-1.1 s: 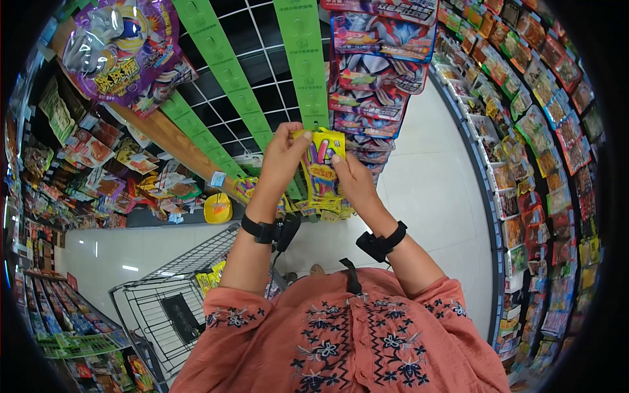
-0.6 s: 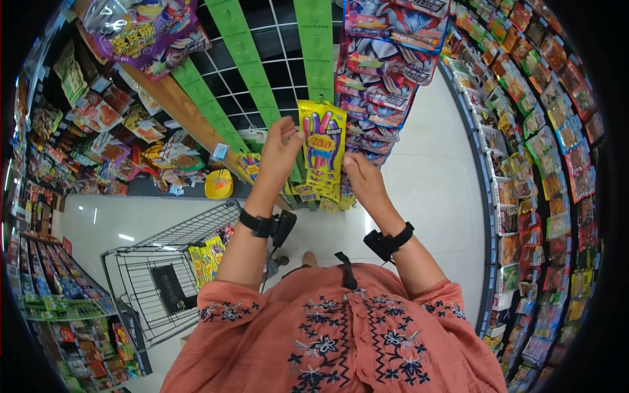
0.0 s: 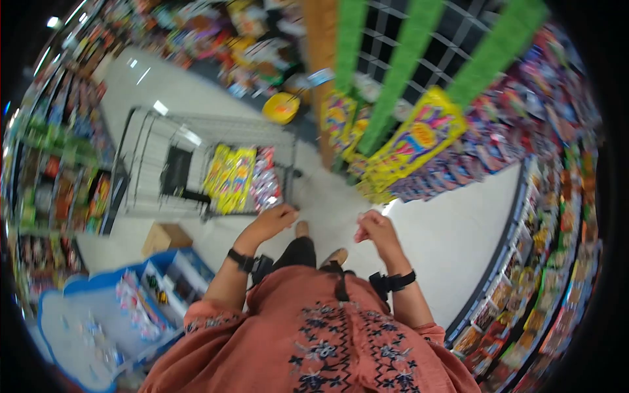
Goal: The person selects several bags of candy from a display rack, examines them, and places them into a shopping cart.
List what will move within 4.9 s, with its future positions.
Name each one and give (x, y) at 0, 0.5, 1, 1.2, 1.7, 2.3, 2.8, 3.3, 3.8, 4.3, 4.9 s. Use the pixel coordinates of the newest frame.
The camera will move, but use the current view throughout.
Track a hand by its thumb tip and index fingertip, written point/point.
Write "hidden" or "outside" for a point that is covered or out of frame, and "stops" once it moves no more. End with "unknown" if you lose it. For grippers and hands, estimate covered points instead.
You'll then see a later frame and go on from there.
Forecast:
yellow candy bag: (241, 178) (241, 178) (241, 178) (241, 178) (247, 175) (220, 141) (325, 126) (412, 166) (425, 162) (430, 163) (425, 165)
left hand: (296, 216)/(294, 218) (236, 177)/(239, 182) (226, 171)/(223, 173) (236, 175)/(231, 176) (242, 177)/(237, 179) (213, 150)/(218, 149) (302, 133)/(311, 119) (409, 143)/(414, 145) (433, 118)/(439, 123) (436, 108)/(443, 119) (433, 108)/(441, 120)
right hand: (361, 217)/(360, 223) (301, 191)/(298, 193) (273, 183)/(272, 187) (274, 184)/(273, 188) (274, 180)/(273, 184) (251, 148)/(255, 149) (344, 125)/(338, 122) (430, 170)/(421, 157) (445, 165)/(434, 154) (460, 164)/(443, 153) (461, 163)/(445, 149)

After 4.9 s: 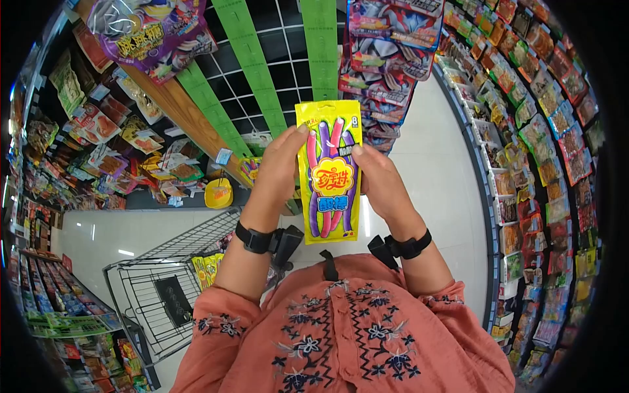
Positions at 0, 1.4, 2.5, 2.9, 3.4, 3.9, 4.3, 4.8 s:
yellow candy bag: (331, 174) (344, 147) (333, 140) (329, 132) (326, 124) stops
left hand: (303, 129)/(319, 130) (306, 62)/(320, 75) (314, 78)/(321, 86) (311, 92)/(314, 94) (308, 127)/(304, 123) (304, 137)/(301, 131) (286, 221)/(287, 225) (235, 252)/(239, 257)
right hand: (356, 150)/(339, 149) (364, 116)/(349, 117) (348, 112)/(335, 117) (348, 129)/(346, 134) (352, 145)/(351, 139) (352, 152)/(352, 149) (325, 207)/(324, 211) (281, 233)/(282, 236)

